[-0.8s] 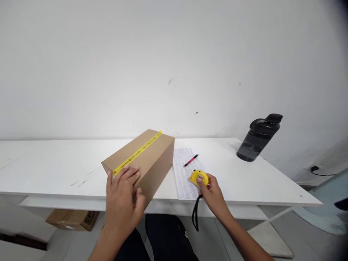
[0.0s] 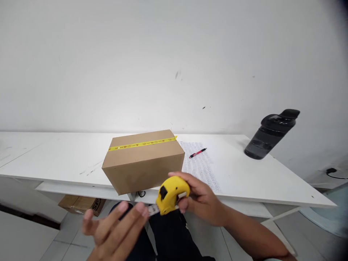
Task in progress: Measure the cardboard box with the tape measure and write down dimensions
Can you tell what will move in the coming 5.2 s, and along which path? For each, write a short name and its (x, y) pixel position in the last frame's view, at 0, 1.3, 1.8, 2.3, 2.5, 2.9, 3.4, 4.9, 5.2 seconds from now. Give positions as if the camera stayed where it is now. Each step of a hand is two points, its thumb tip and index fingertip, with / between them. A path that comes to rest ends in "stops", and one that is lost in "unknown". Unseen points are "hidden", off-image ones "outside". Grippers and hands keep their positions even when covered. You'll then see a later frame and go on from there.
cardboard box with yellow tape: (144, 159) (144, 159) (144, 159) (142, 167) (148, 175) (158, 167) (149, 152) stops
yellow tape measure: (172, 194) (202, 153) (184, 189) (185, 219) (176, 228) (174, 208) (192, 184) (193, 221) (189, 231)
left hand: (132, 204)/(142, 216) (104, 184)/(103, 182) (149, 206)/(138, 197) (100, 169)/(88, 161) (110, 152)/(96, 144) (106, 184)/(110, 163) (106, 216)/(110, 218) (192, 251)/(192, 241) outside/(191, 209)
right hand: (176, 205)/(165, 175) (205, 153)/(200, 140) (183, 189)/(187, 165) (189, 226)/(174, 201) (180, 241)/(166, 216) (173, 218)/(167, 192) (193, 191)/(197, 167) (201, 233)/(190, 210) (201, 230)/(188, 223)

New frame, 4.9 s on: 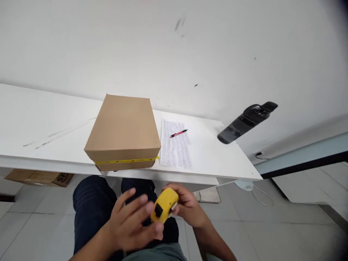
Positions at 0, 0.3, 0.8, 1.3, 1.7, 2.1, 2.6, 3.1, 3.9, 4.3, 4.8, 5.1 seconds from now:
yellow tape measure: (165, 204) (160, 213) (175, 181) (175, 183) (176, 180) (176, 180) (176, 181) (176, 181) (176, 182) (176, 182) (179, 198) (157, 232)
red and black pen: (178, 133) (178, 133) (177, 134) (209, 137) (206, 136) (206, 137) (207, 137) (207, 138) (209, 138) (210, 139) (186, 146) (175, 135)
left hand: (161, 233)/(164, 229) (171, 242)/(165, 193) (185, 193)/(180, 171) (184, 191)/(179, 171) (186, 190)/(179, 169) (186, 188)/(180, 170) (185, 189)/(180, 169) (185, 189)/(180, 170) (184, 189)/(179, 170) (184, 190)/(180, 170) (193, 214)/(182, 182) (173, 237)/(167, 211)
right hand: (172, 216)/(163, 193) (171, 211)/(159, 203) (179, 135)/(179, 132) (204, 132)/(196, 137) (193, 135)/(198, 145) (192, 137)/(198, 146) (194, 137)/(196, 144) (195, 137)/(196, 145) (197, 137)/(199, 144) (197, 137)/(199, 144) (191, 143)/(188, 137) (175, 184)/(161, 161)

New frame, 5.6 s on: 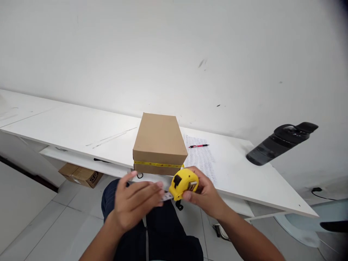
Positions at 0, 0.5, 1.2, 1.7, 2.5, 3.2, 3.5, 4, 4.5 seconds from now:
yellow tape measure: (183, 184) (201, 145) (210, 152) (206, 170) (224, 157) (215, 147) (212, 141) (212, 139) (188, 194)
left hand: (156, 196)/(161, 194) (119, 141)/(121, 137) (128, 160)/(130, 153) (198, 178)/(192, 155) (129, 151)/(138, 147) (116, 150)/(113, 140) (113, 142)/(117, 138) (127, 149)/(129, 143) (176, 205)/(173, 201)
right hand: (181, 196)/(180, 178) (194, 150)/(202, 136) (202, 160)/(207, 144) (201, 174)/(203, 168) (217, 160)/(222, 155) (207, 155)/(216, 141) (207, 145)/(215, 132) (208, 145)/(215, 132) (188, 213)/(190, 181)

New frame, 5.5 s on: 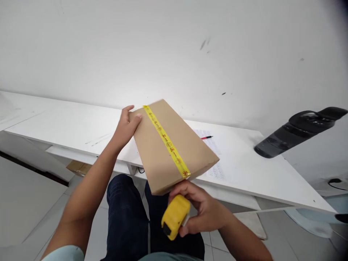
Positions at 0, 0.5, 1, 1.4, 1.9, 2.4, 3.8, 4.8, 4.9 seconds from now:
cardboard box with yellow tape: (171, 146) (168, 131) stops
yellow tape measure: (176, 216) (178, 191) (218, 174) (222, 140) (219, 139) (195, 197) (211, 182) stops
red and black pen: (205, 138) (205, 138) (205, 138) (205, 138) (205, 138) (205, 138) (241, 148) stops
right hand: (182, 247)/(169, 195) (174, 213)/(174, 174) (214, 185)/(214, 159) (215, 146)/(224, 127) (213, 144)/(221, 125) (199, 216)/(193, 192) (225, 143)/(225, 152) stops

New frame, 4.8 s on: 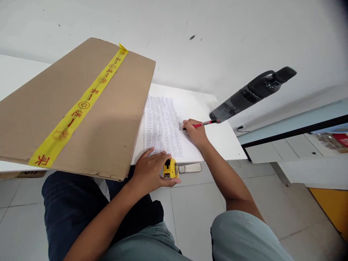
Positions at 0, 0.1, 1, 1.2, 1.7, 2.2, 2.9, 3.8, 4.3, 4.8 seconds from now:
yellow tape measure: (170, 169) (170, 169) (170, 169) (170, 170) (170, 169) (172, 183) outside (168, 171) (155, 167) outside
red and black pen: (200, 125) (200, 125) (201, 123) (200, 124) (202, 123) (189, 131) (173, 145) stops
left hand: (179, 184)/(171, 158) (179, 183)/(172, 158) (178, 183)/(172, 158) (178, 184)/(172, 159) (178, 184)/(170, 159) (185, 200)/(172, 172) outside outside outside outside
right hand: (183, 121)/(183, 129) (183, 120)/(182, 129) (186, 119)/(185, 128) (186, 120)/(185, 128) (188, 120)/(186, 129) (180, 125)/(180, 125) outside/(120, 254) (155, 184)/(184, 142) (148, 181)/(170, 132) outside/(128, 204)

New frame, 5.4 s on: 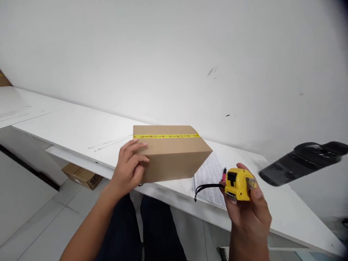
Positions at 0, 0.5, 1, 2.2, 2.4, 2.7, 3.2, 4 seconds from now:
cardboard box with yellow tape: (169, 152) (163, 150) (163, 150) (163, 150) (160, 150) (175, 172) (177, 162) (177, 162)
yellow tape measure: (240, 184) (193, 197) (220, 147) (205, 192) (191, 198) (200, 243) (173, 215) (237, 172)
left hand: (138, 162)/(146, 160) (163, 208)/(170, 208) (113, 142)/(112, 137) (141, 189)/(130, 172) (134, 178)/(124, 163) (130, 169)/(119, 147) (150, 127)/(149, 126) (139, 191)/(150, 198)
right hand: (252, 184)/(236, 166) (197, 216)/(195, 183) (218, 150)/(224, 136) (205, 196)/(210, 171) (199, 207)/(189, 178) outside/(197, 244) (174, 234)/(169, 206) (235, 176)/(241, 154)

